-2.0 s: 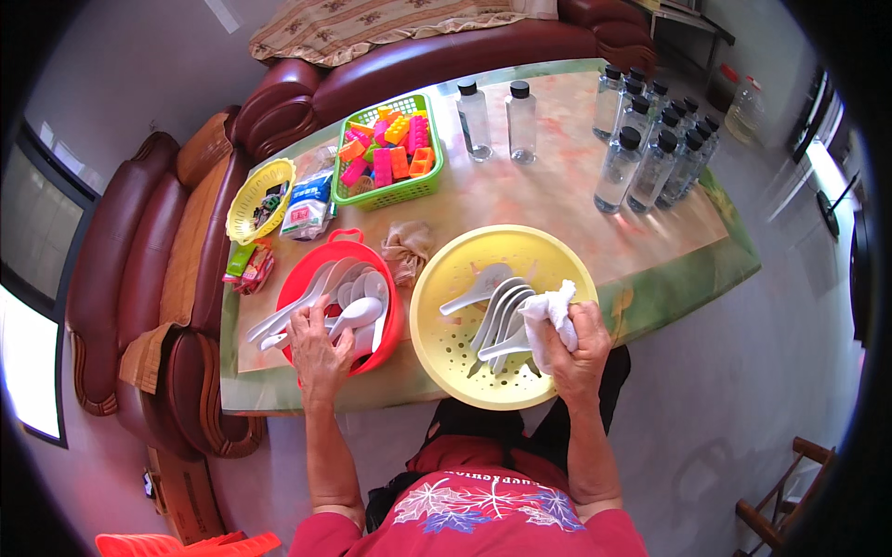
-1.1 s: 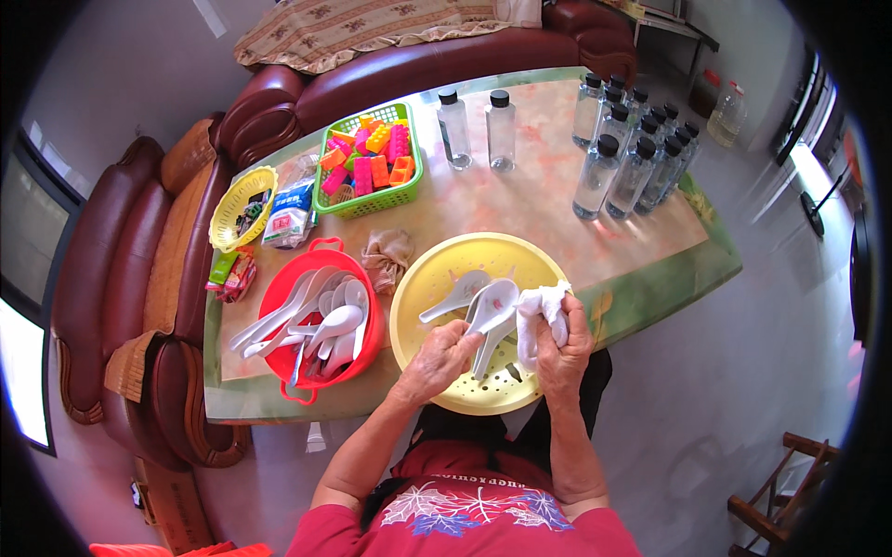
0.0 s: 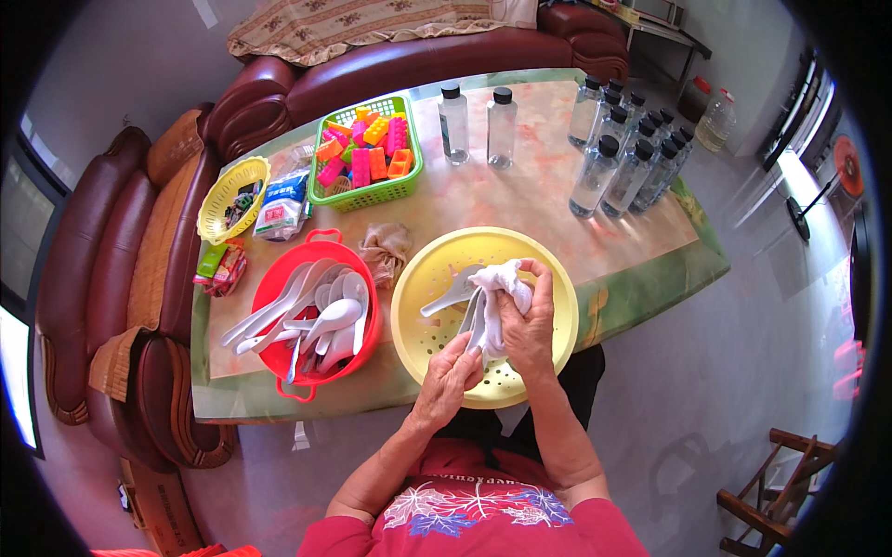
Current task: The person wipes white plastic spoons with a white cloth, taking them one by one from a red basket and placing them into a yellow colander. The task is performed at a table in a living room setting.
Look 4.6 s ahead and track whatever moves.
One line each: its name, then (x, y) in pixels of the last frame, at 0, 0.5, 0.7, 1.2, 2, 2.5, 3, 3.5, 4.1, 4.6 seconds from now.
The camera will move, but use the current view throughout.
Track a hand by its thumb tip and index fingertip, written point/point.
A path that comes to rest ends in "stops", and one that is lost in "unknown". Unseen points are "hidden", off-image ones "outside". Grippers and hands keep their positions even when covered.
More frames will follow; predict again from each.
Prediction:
white cloth: (499, 292) (494, 309) (496, 295) (509, 298) (548, 280) (473, 316) (489, 298) (506, 278) (482, 371) (474, 322)
white plastic spoon: (474, 315) (481, 305) (474, 316) (477, 310) (479, 319) (479, 318) (478, 317) (479, 317) (456, 305) (469, 317)
left hand: (479, 348)/(491, 338) (473, 348)/(487, 333) (473, 349)/(486, 337) (475, 348)/(490, 350) (470, 346)/(477, 334) (462, 338)/(470, 324) (472, 345)/(485, 333) (461, 338)/(479, 324) (439, 317)/(449, 296) (453, 317)/(477, 301)
right hand: (495, 287)/(515, 268) (480, 314)/(487, 294) (490, 291)/(495, 271) (512, 279)/(498, 273) (549, 279)/(555, 252) (464, 344)/(472, 298) (487, 304)/(491, 272) (496, 302)/(508, 263) (488, 378)/(484, 345) (479, 330)/(482, 295)

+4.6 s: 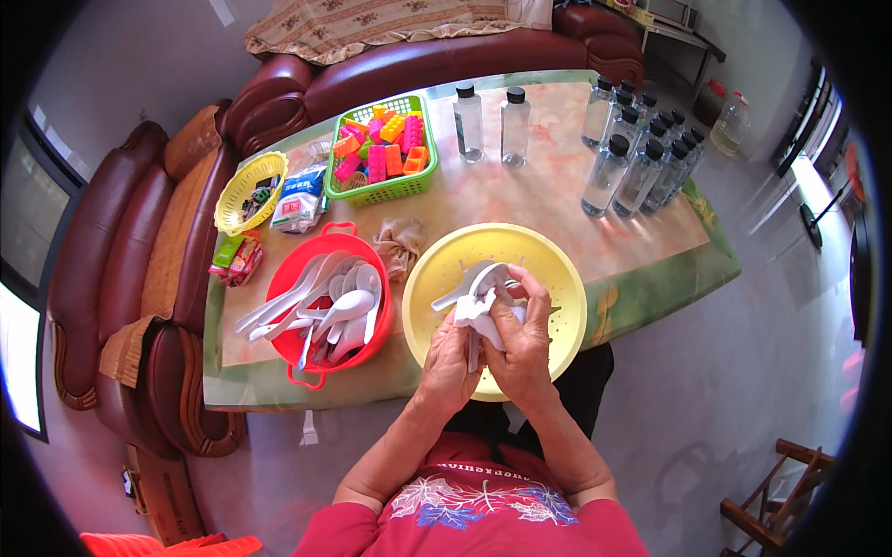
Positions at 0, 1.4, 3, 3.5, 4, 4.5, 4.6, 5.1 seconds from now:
white cloth: (482, 315) (475, 314) (496, 350) (497, 308) (463, 309) (499, 315) (484, 313) (493, 316)
white plastic spoon: (478, 309) (474, 338) hidden (478, 327) (460, 320) (454, 299) (450, 302) (452, 310)
left hand: (462, 309)/(486, 294) (447, 320)/(481, 311) (494, 361)/(493, 348) (473, 334)/(477, 334) (436, 315)/(468, 312) (447, 307)/(463, 289) (460, 311)/(473, 290) (455, 306)/(471, 301)
right hand: (487, 323)/(491, 288) (477, 331)/(473, 303) (508, 348)/(498, 325) (490, 320)/(489, 305) (477, 338)/(480, 311) (490, 333)/(492, 307) (469, 334)/(471, 306) (474, 332)/(469, 304)

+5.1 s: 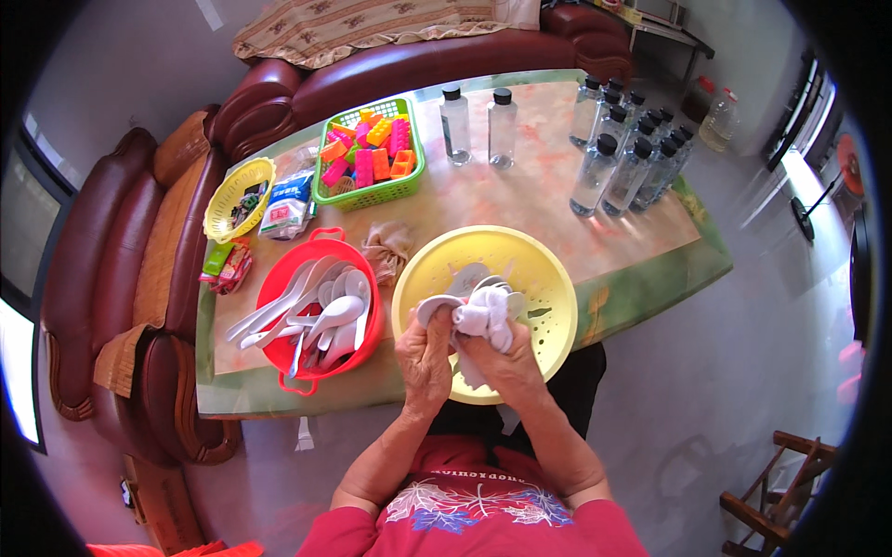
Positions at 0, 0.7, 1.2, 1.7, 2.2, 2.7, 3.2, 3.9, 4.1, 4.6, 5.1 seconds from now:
white cloth: (482, 319) (484, 353) (532, 329) (556, 321) (550, 323) (533, 298) (476, 317) (489, 295) (486, 347) (497, 313) (477, 322)
white plastic spoon: (440, 315) (350, 285) (306, 331) stops
white plastic spoon: (504, 315) (504, 315) (504, 315) (504, 315) (506, 321) (485, 296) (471, 303) (466, 313) (487, 306) (476, 320) (465, 334)
left hand: (444, 310)/(460, 305) (354, 286)/(359, 275) (328, 311)/(315, 279) (453, 324)/(444, 318) (494, 338)/(479, 332) (480, 318)/(483, 333) (438, 312)/(472, 337) (445, 311)/(475, 324) (450, 307)/(469, 298) (481, 335)/(481, 321) (492, 353)/(492, 333)
right hand: (464, 336)/(458, 308) (470, 369)/(467, 345) (512, 337)/(513, 321) (537, 325)/(541, 313) (530, 328)/(532, 315) (528, 314)/(541, 289) (473, 349)/(475, 320) (488, 313)/(489, 288) (478, 347)/(473, 334) (485, 332)/(487, 305) (478, 338)/(470, 310)

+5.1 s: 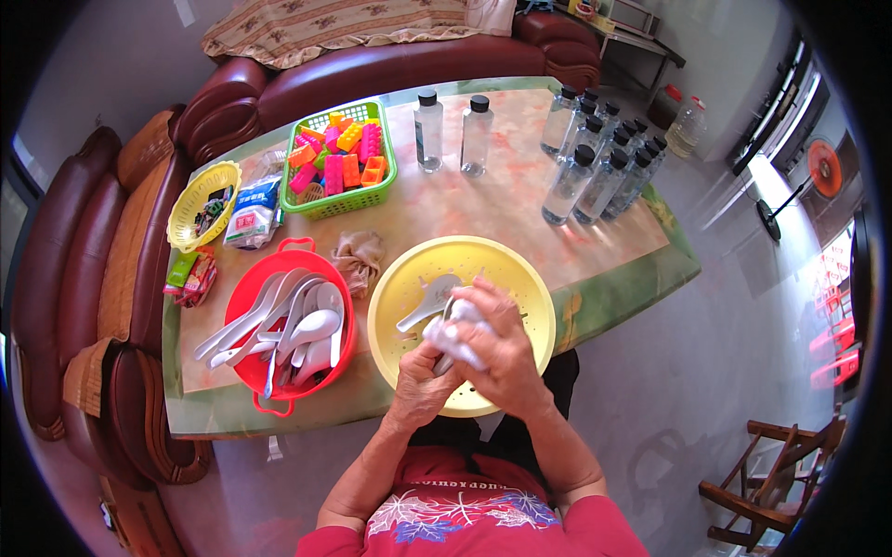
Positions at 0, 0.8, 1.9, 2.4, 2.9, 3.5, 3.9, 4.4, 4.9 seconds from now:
white cloth: (459, 336) (478, 291) (498, 301) (447, 354) (443, 342) (438, 339) (452, 307) (442, 362) (449, 327)
white plastic spoon: (446, 348) (461, 333) (447, 321) (446, 322) (435, 323) (431, 332) (439, 345) (434, 326) (430, 323)
left hand: (473, 366)/(472, 345) (457, 358)/(462, 349) (429, 334)/(452, 324) (415, 335)/(450, 336) (413, 337)/(446, 343) (395, 332)/(446, 330) (422, 334)/(452, 326) (405, 331)/(442, 325) (410, 326)/(441, 329)
right hand: (459, 351)/(452, 324) (468, 306)/(471, 282) (485, 307)/(508, 273) (447, 367)/(440, 342) (451, 354)/(446, 328) (439, 356)/(431, 341) (447, 325)/(448, 306) (436, 386)/(428, 354) (448, 355)/(440, 324)

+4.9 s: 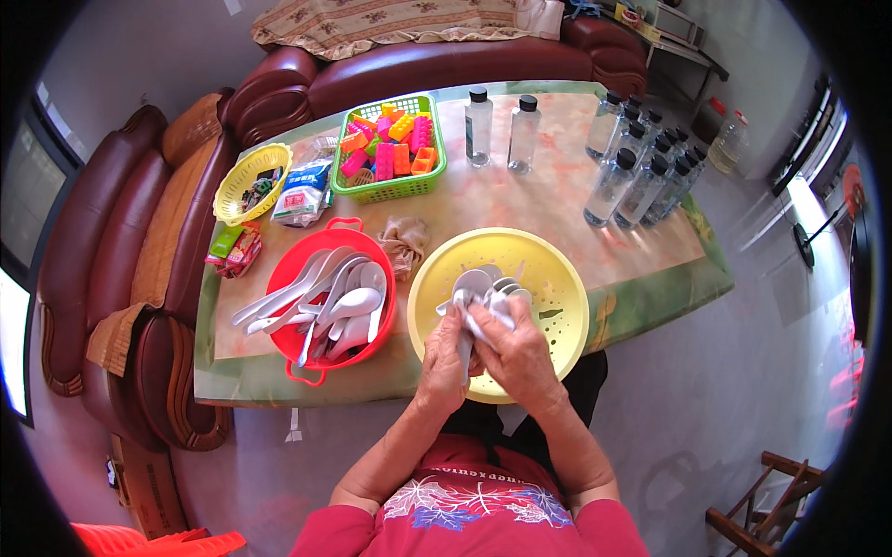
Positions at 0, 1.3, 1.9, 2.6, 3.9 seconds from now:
white cloth: (486, 312) (478, 379) (473, 299) (478, 312) (494, 372)
white plastic spoon: (468, 306) (447, 300) (465, 323) (471, 343) (358, 286)
left hand: (448, 307)/(478, 314) (441, 300)/(451, 291) (444, 310)/(473, 293) (481, 345)/(456, 314) (357, 303)/(351, 271)
right hand: (483, 339)/(478, 308) (483, 385)/(478, 361) (474, 343)/(468, 322) (496, 332)/(496, 310) (499, 374)/(489, 363)

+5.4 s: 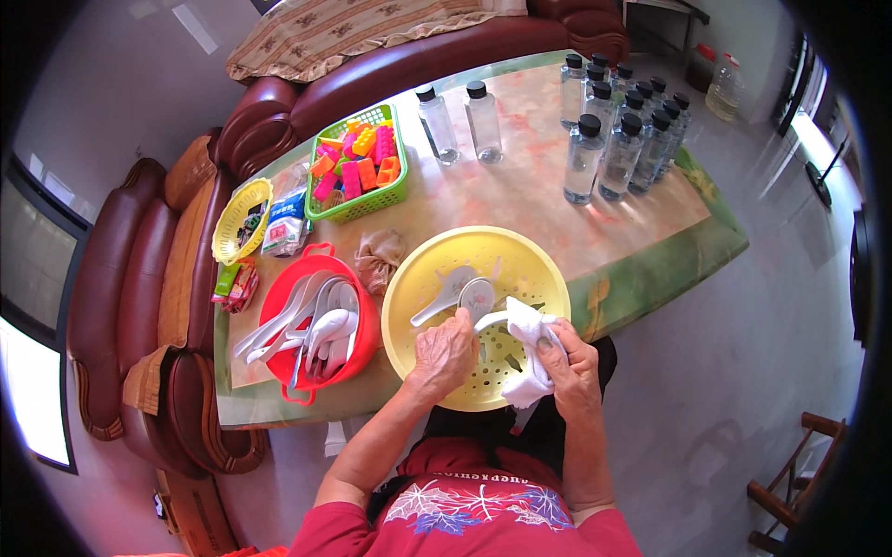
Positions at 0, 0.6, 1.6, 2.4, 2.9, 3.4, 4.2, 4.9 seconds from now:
white cloth: (531, 345) (483, 282) (472, 290) (495, 311) (529, 302) (490, 318) (491, 333) (495, 343)
white plastic spoon: (489, 322) (456, 327) (446, 326) (476, 343) (514, 344) (484, 353) (448, 330) (451, 339)
left hand: (472, 339)/(459, 328) (469, 344)/(481, 347) (462, 341)/(477, 347) (477, 362)/(493, 376) (516, 370)/(514, 344) (494, 368)/(515, 355) (459, 341)/(472, 341) (467, 360)/(462, 337)
right hand: (539, 344)/(532, 333) (493, 316)/(487, 295) (483, 314)/(477, 294) (507, 301)/(498, 281) (540, 283)/(532, 277) (501, 337)/(502, 317) (487, 353)/(482, 333) (486, 345)/(485, 342)

